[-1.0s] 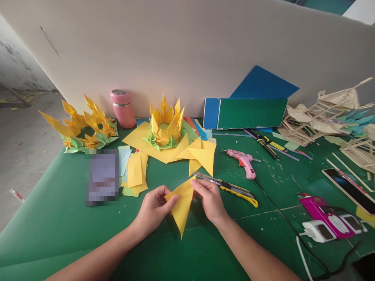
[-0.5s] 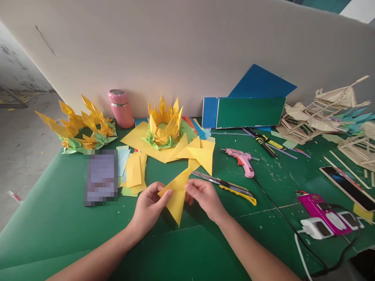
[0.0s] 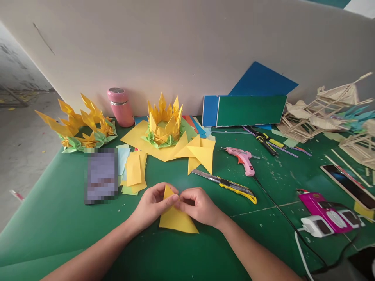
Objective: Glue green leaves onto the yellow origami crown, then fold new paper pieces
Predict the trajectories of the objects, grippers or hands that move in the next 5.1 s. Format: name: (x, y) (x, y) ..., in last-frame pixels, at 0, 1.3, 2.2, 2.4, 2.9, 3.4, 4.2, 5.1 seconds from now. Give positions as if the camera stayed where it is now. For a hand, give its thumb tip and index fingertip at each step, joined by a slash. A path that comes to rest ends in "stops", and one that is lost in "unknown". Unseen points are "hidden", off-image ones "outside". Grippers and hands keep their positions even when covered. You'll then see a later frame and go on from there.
yellow origami paper piece: (175, 214) (174, 179) (178, 188) (177, 188) (176, 191) (176, 200) (178, 209) (175, 198)
left hand: (181, 196)/(175, 197) (166, 185)/(163, 187) (173, 189)/(171, 185) (172, 189)/(170, 188) (171, 190)/(172, 193) (173, 193)/(175, 198) (176, 198)/(176, 203) (176, 192)/(171, 192)
right hand: (173, 201)/(191, 209) (191, 180)/(187, 171) (182, 190)/(182, 184) (178, 192)/(178, 187) (177, 191)/(177, 187) (180, 193)/(178, 196) (182, 199)/(183, 205) (176, 195)/(176, 192)

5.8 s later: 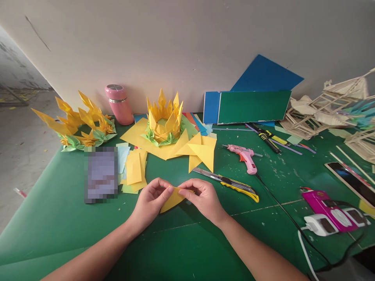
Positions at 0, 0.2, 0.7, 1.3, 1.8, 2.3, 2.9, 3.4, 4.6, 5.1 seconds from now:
yellow origami paper piece: (173, 200) (171, 198) (172, 195) (174, 192) (176, 185) (174, 187) (175, 186) (177, 190) (171, 189) (169, 189)
left hand: (175, 187)/(170, 192) (172, 184)/(168, 191) (174, 183)/(167, 185) (179, 192)/(177, 189) (175, 185)/(174, 182) (174, 185)/(174, 183) (177, 187)/(177, 184) (178, 188)/(178, 187) (178, 190)/(176, 185) (177, 191)/(175, 183)
right hand: (178, 191)/(178, 192) (178, 190)/(177, 191) (177, 190)/(176, 191) (179, 188)/(178, 189) (181, 192)/(177, 180) (183, 188)/(179, 179) (183, 188)/(182, 184) (186, 188)/(183, 188) (182, 189)/(173, 187) (180, 189)/(172, 185)

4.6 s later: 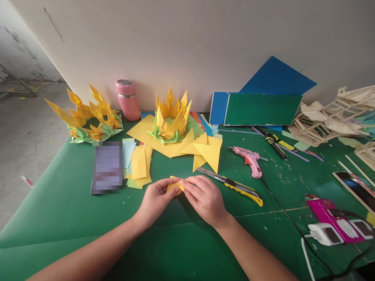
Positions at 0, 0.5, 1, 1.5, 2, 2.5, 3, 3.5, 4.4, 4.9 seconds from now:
yellow origami paper piece: (176, 186) (174, 186) (173, 186) (172, 186) (175, 186) (177, 192) (178, 192) (179, 195) (177, 182) (177, 182)
left hand: (183, 187)/(181, 182) (182, 188)/(180, 180) (183, 188)/(180, 180) (183, 187)/(179, 178) (182, 189)/(178, 179) (187, 193)/(177, 178) (184, 186)/(174, 179) (184, 188)/(179, 189) (177, 180)/(177, 177) (178, 181)/(177, 180)
right hand: (187, 186)/(178, 184) (185, 186)/(177, 182) (186, 187)/(175, 182) (186, 187)/(174, 182) (189, 186)/(180, 180) (184, 185)/(189, 192) (183, 184)/(186, 190) (183, 187)/(191, 195) (177, 203)/(188, 195) (183, 194)/(188, 196)

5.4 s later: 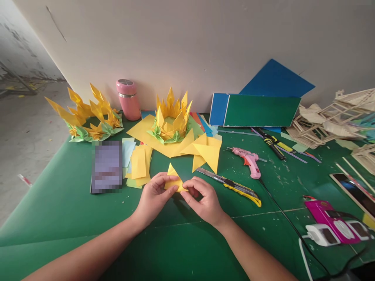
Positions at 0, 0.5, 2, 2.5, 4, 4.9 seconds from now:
left hand: (179, 186)/(178, 180) (179, 189)/(179, 181) (183, 192)/(184, 185) (181, 192)/(183, 184) (179, 192)/(183, 188) (182, 190)/(181, 188)

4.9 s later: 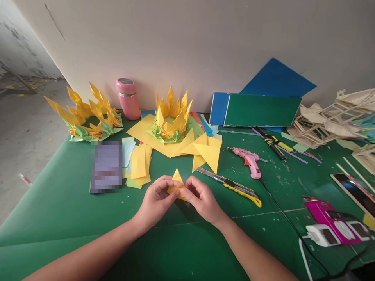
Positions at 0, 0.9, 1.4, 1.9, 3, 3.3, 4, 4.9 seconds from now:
left hand: (181, 190)/(181, 188) (183, 189)/(180, 186) (185, 191)/(183, 189) (181, 188)/(169, 180) (182, 187)/(180, 186) stops
right hand: (180, 190)/(188, 196) (180, 189)/(190, 201) (184, 186)/(196, 200) (178, 190)/(183, 195) (187, 193)/(182, 187) (189, 185)/(187, 179) (191, 185)/(186, 185) (187, 186)/(181, 186)

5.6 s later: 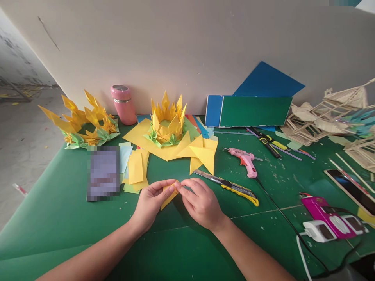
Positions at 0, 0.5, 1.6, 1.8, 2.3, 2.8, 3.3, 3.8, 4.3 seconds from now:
left hand: (177, 187)/(175, 182) (176, 187)/(172, 185) (181, 191)/(173, 182) (182, 192)/(174, 183) (178, 189)/(171, 180) (177, 188)/(172, 181) (181, 191)/(178, 185) (182, 191)/(178, 193) (172, 183)/(168, 184)
right hand: (185, 190)/(172, 184) (181, 189)/(182, 188) (180, 190)/(185, 196) (182, 190)/(187, 197) (180, 191)/(184, 195) (178, 192)/(182, 195) (184, 187)/(187, 196) (182, 189)/(186, 197) (178, 205)/(185, 193)

